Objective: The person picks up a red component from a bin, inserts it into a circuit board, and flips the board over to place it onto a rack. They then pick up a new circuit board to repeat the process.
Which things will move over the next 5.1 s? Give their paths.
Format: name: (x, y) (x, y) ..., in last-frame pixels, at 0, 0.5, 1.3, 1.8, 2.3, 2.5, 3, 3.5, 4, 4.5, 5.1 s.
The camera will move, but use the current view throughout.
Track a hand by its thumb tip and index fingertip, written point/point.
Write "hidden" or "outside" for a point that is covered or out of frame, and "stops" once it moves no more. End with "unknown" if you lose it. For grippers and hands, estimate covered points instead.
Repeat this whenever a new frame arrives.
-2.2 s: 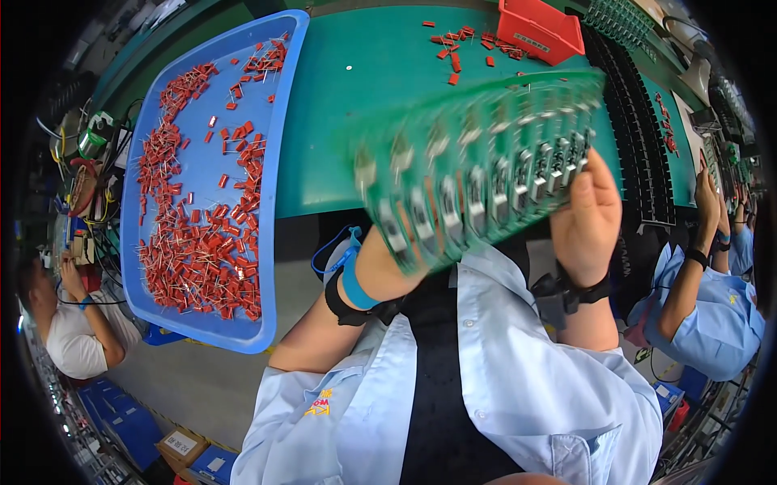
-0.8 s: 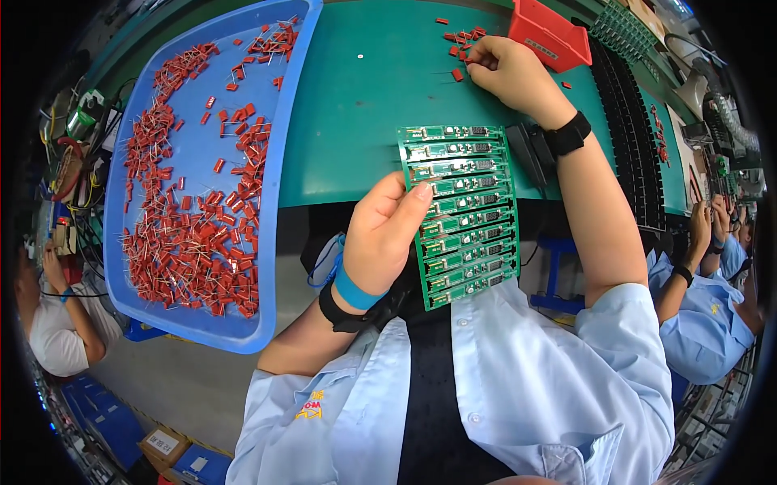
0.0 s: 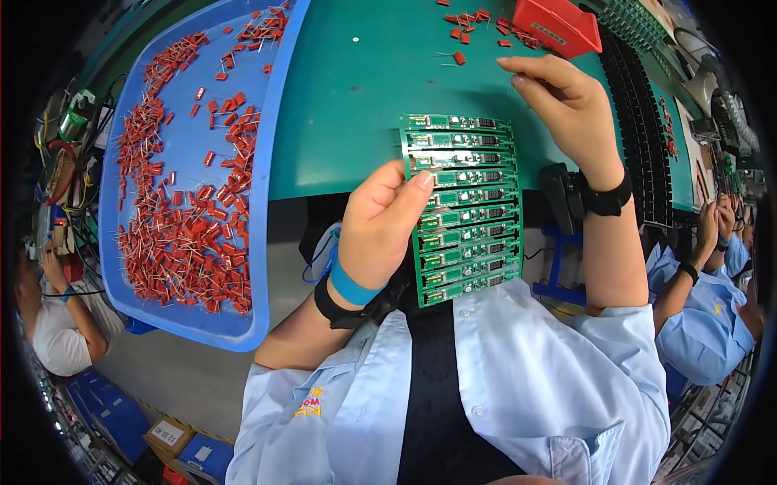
green circuit board panel: (465, 209) (467, 206) (465, 207) (464, 207) (464, 207) (464, 207) (463, 207) (466, 206) (489, 208) (520, 203) (549, 180)
red capacitor: hidden (515, 100) (452, 112) (453, 111) (451, 111) (450, 113) (449, 118) (448, 122) (474, 132) (506, 130) (544, 101)
right hand: (521, 82)/(505, 60) (515, 107)/(503, 78) (464, 113)/(450, 96) (461, 116)/(450, 99) (458, 117)/(449, 99) (458, 117)/(448, 98) (461, 120)/(450, 103) (495, 118)/(470, 100) (566, 167)/(566, 133) (591, 188)/(601, 152) (648, 256)/(658, 248)

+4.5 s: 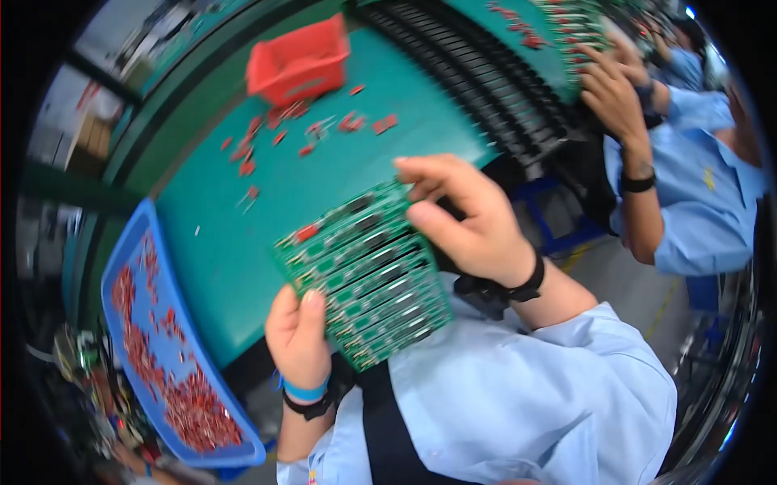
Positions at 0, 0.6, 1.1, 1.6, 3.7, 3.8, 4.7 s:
green circuit board panel: (362, 276) (390, 224) (390, 227) (392, 227) stops
red capacitor: (306, 232) (323, 171) (322, 179) (326, 179) (335, 182) stops
left hand: (320, 294)/(326, 268) (329, 230)/(338, 208) (330, 235)/(337, 214) (331, 234)/(341, 216) (338, 240)/(346, 218) stops
right hand: (417, 209)/(401, 166) (559, 205)/(560, 192) (562, 186)/(564, 172) (597, 153)/(600, 138) (598, 120)/(595, 109) (598, 119)/(596, 108) (591, 115)/(588, 106)

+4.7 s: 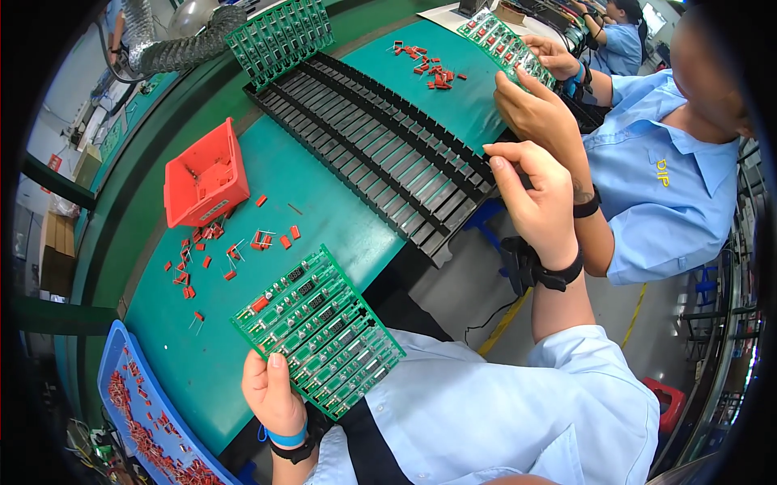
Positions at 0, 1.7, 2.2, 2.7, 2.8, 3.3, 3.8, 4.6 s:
green circuit board panel: (321, 333) (320, 333) (319, 334) (321, 335) (321, 335) (326, 338) (270, 369) (243, 375)
red capacitor: (259, 304) (257, 304) (258, 303) (260, 305) (260, 306) (273, 302) (209, 337) (192, 337)
right hand: (498, 164)/(493, 153) (488, 174)/(486, 164) (482, 176)/(478, 168) unknown

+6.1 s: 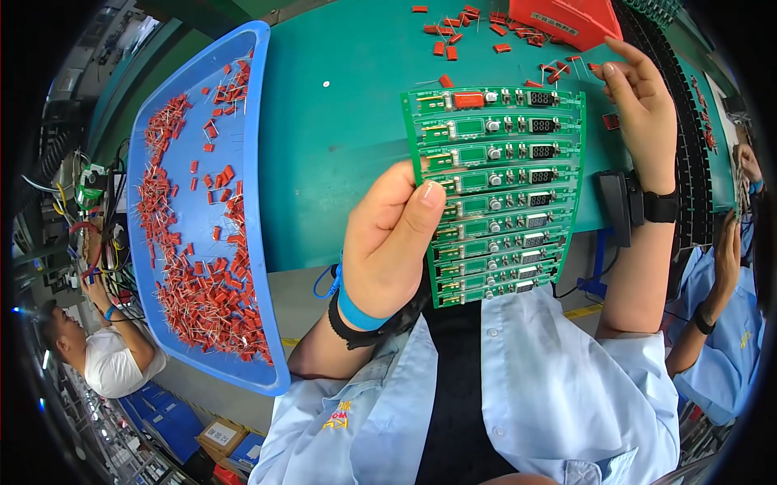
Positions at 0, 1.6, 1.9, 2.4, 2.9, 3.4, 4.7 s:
red capacitor: (597, 70) (525, 152) (535, 144) (556, 127) (524, 121) (502, 142) (497, 122)
right hand: (609, 65)/(600, 50) (528, 163)/(500, 87) (529, 155)/(510, 105) (538, 140)/(523, 113) (524, 142)/(501, 92) (517, 146)/(494, 90) (512, 144)/(506, 115)

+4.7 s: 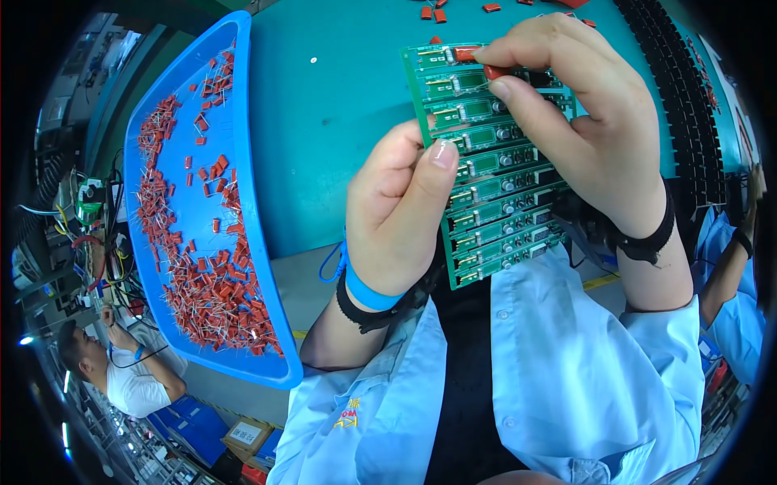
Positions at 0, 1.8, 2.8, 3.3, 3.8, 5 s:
red capacitor: (466, 55) (480, 60) (483, 64) (487, 66) (492, 67) (474, 63)
red capacitor: (497, 72) hidden hidden hidden hidden (479, 92)
left hand: (442, 148)/(467, 113) (453, 153)/(473, 127) (454, 157)/(476, 127) (457, 162)/(479, 132) (457, 165)/(474, 132) (440, 157)/(464, 134)
right hand: (515, 94)/(505, 63) (507, 112)/(501, 91) (518, 126)/(515, 97) (516, 109)/(500, 90) (516, 113)/(499, 91) (546, 42)/(555, 22)

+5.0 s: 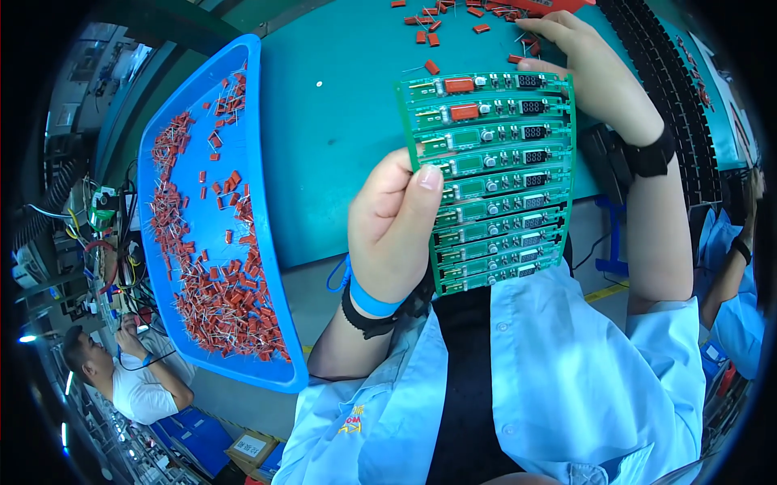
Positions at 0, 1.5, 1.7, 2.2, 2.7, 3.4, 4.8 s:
red capacitor: hidden hidden (550, 21) (562, 69) (518, 124) (497, 128) hidden
right hand: (530, 57)/(538, 37) (554, 36)/(538, 23) (554, 38)/(536, 22) (567, 75)/(546, 33) (528, 128)/(498, 98) (510, 130)/(482, 106) (504, 149)/(487, 143)

